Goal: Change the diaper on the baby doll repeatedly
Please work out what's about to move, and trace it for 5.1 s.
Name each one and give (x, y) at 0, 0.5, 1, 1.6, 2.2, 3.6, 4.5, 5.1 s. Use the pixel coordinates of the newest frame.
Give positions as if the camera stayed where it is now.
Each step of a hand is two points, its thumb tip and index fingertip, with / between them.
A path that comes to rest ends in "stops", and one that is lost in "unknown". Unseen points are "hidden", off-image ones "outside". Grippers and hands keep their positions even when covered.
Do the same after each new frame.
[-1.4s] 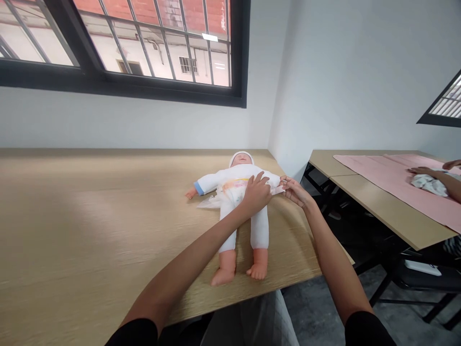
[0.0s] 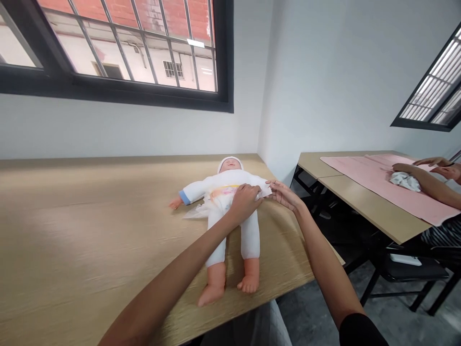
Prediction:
white diaper with colorful waistband: (228, 201) (228, 200) (227, 200) (227, 200) (226, 200) (225, 202) (225, 201) (240, 210)
left hand: (262, 197)/(260, 195) (263, 197)/(261, 195) (264, 198)/(261, 196) (263, 198)/(261, 196) (264, 196)/(261, 198) (263, 196)/(261, 197) (257, 192)/(258, 196) (262, 178)/(265, 192)
right hand: (270, 186)/(267, 183) (266, 196)/(263, 185) stops

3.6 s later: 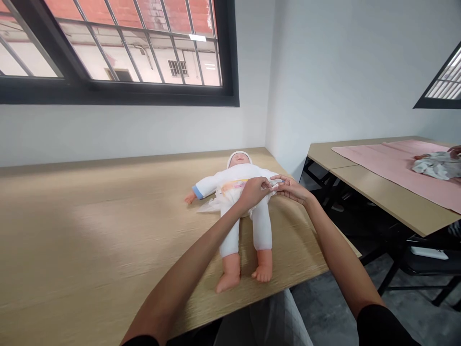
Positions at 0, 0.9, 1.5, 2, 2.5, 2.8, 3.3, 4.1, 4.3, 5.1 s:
white diaper with colorful waistband: (236, 195) (236, 194) (251, 203) (239, 195) (245, 193) stops
left hand: (273, 189)/(271, 190) (266, 185)/(268, 189) (272, 170)/(276, 184) (284, 204)/(271, 193) (291, 212)/(276, 194) (292, 210)/(280, 199) (290, 208)/(287, 197) (291, 212)/(279, 204) stops
right hand: (276, 189)/(271, 179) (276, 188)/(271, 178) (275, 188)/(272, 180) (275, 180)/(278, 175) (270, 180)/(273, 174) (265, 180)/(262, 175) (247, 177)/(247, 173) (259, 184)/(256, 182) (259, 184)/(257, 183) (263, 185)/(252, 172)

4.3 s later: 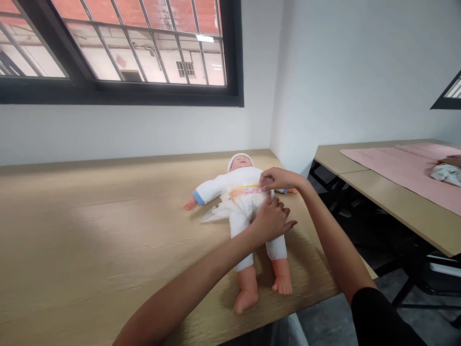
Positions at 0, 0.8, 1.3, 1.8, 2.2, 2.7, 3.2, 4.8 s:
left hand: (297, 223)/(284, 214) (295, 223)/(284, 215) (217, 207)/(219, 206) (217, 208)/(221, 208) (217, 204)/(216, 200) (204, 204)/(213, 191) (206, 202)/(215, 191) (232, 189)/(235, 186)
right hand: (263, 191)/(261, 189) (267, 193)/(255, 178) (261, 185)/(256, 178) (219, 212)/(222, 203) (224, 198)/(229, 199) (225, 201)/(218, 201) (223, 202)/(225, 196) (231, 182)/(228, 180)

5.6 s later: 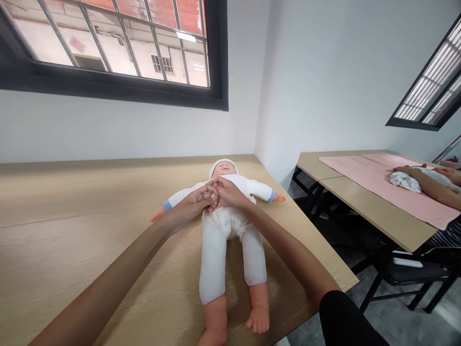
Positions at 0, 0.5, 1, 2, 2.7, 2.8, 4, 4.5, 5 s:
left hand: (219, 199)/(215, 202) (218, 199)/(214, 203) (211, 195)/(210, 194) (203, 192)/(199, 192) (199, 204)/(199, 191) (199, 204)/(199, 191) (200, 210)/(206, 191) stops

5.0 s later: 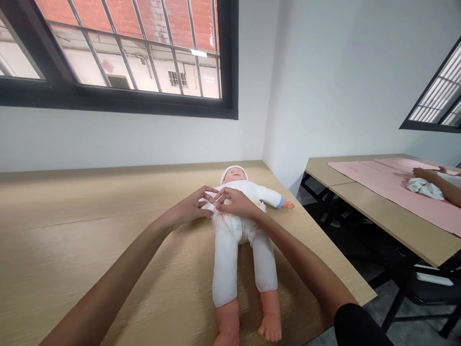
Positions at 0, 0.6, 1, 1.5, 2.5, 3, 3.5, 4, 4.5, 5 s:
left hand: (215, 212)/(218, 196) (216, 213)/(219, 195) (217, 213)/(219, 193) (217, 212)/(219, 192) (221, 211)/(219, 195) (220, 212)/(219, 194) (220, 211)/(219, 195) (213, 200)/(211, 191) (229, 205)/(223, 194) (241, 206)/(235, 204)
right hand: (217, 207)/(218, 201) (217, 207)/(217, 202) (217, 210)/(213, 200) (216, 207)/(213, 198) (216, 207)/(212, 195) (214, 203)/(212, 195) (217, 204)/(213, 196) (215, 202)/(214, 195) (227, 181)/(221, 188) (230, 172)/(225, 182)

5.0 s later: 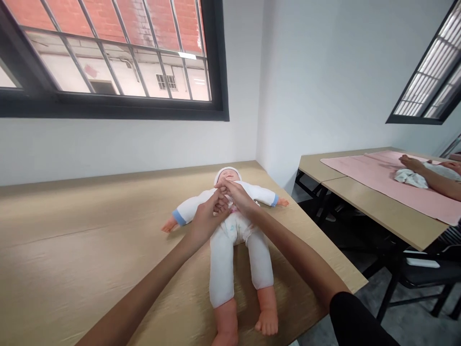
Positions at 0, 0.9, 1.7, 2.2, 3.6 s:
right hand: (222, 175)/(217, 185) (248, 206)/(248, 204) (248, 206)/(249, 205) (248, 210)/(246, 203) (249, 209)/(250, 210)

